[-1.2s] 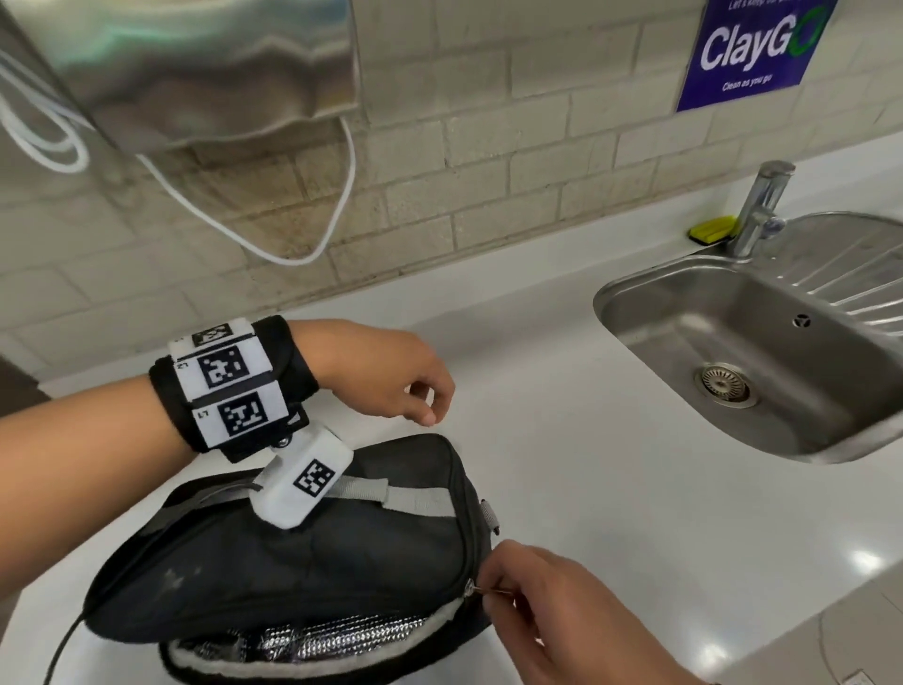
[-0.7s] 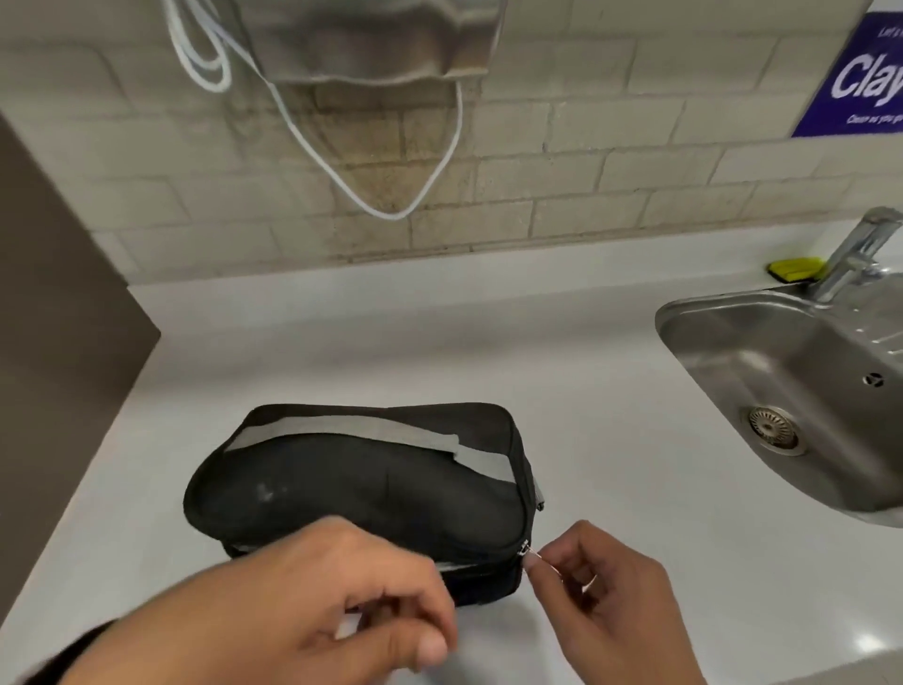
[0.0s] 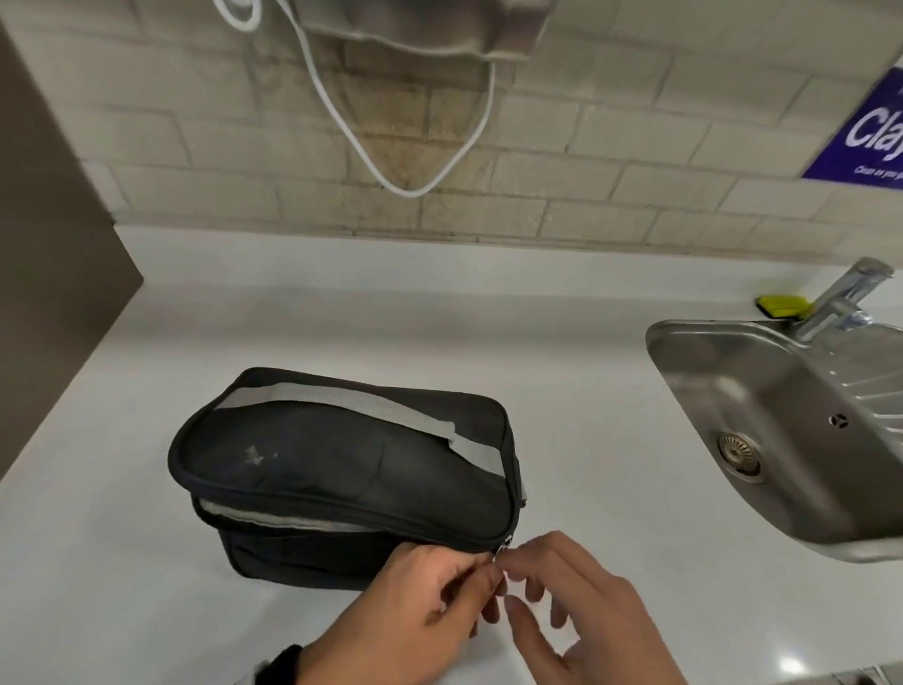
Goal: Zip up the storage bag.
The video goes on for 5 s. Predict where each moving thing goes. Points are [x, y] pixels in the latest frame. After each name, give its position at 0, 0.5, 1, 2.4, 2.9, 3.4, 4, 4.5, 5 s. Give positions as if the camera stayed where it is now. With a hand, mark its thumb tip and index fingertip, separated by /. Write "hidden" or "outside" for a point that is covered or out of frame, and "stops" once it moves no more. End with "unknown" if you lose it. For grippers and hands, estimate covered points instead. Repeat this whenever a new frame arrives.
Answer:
black zippered storage bag with grey strap: [353, 473] [359, 476] [356, 477] [364, 481] [365, 484] [328, 446] [376, 482] [368, 484] [363, 494]
left hand: [499, 563]/[501, 608] [470, 574]/[457, 589] [493, 582]/[454, 626] [504, 573]/[477, 558] [523, 578]/[507, 515] [515, 483]/[543, 501] [471, 565]/[429, 611] [421, 570]/[419, 616] [252, 576]/[236, 603]
right hand: [513, 601]/[497, 573] [502, 541]/[496, 529] [502, 539]/[488, 512] [532, 552]/[522, 550] [541, 540]/[533, 540] [524, 581]/[525, 587] [445, 604]/[448, 604] [456, 568]/[448, 548] [445, 556]/[442, 542]

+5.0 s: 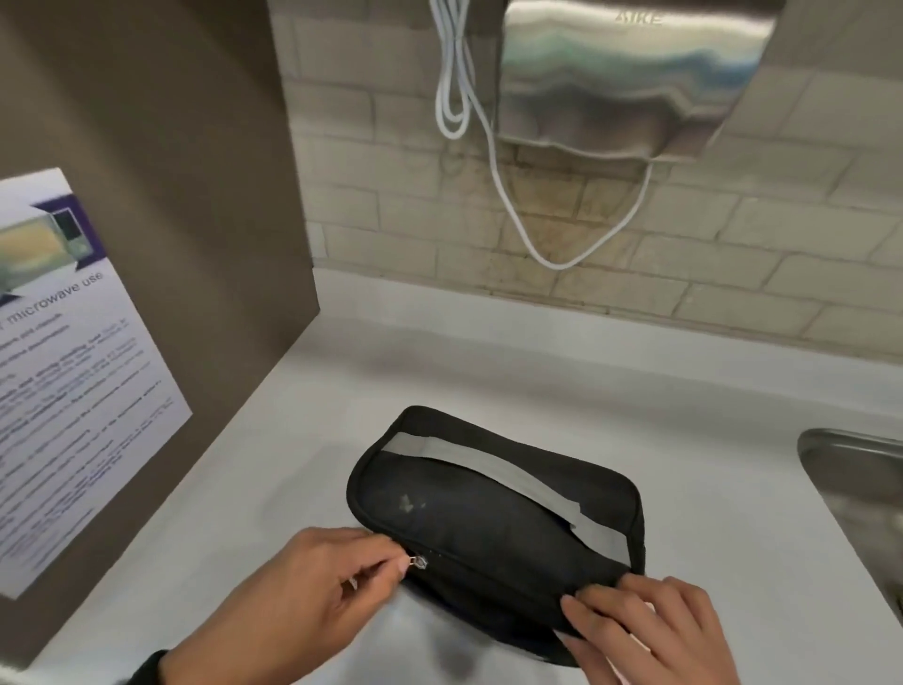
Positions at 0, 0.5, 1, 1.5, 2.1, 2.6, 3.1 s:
black zippered storage bag with grey strap: [497, 530] [509, 523] [522, 522] [514, 534] [507, 537] [474, 507] [448, 483]
left hand: [403, 574]/[385, 595] [358, 515]/[367, 527] [360, 515]/[368, 537] [367, 473]/[377, 483] [373, 441]/[384, 435] unknown
right hand: [566, 616]/[563, 601] [599, 601]/[584, 596] [393, 530]/[394, 508] [389, 534]/[392, 549] [359, 586]/[367, 566] unknown

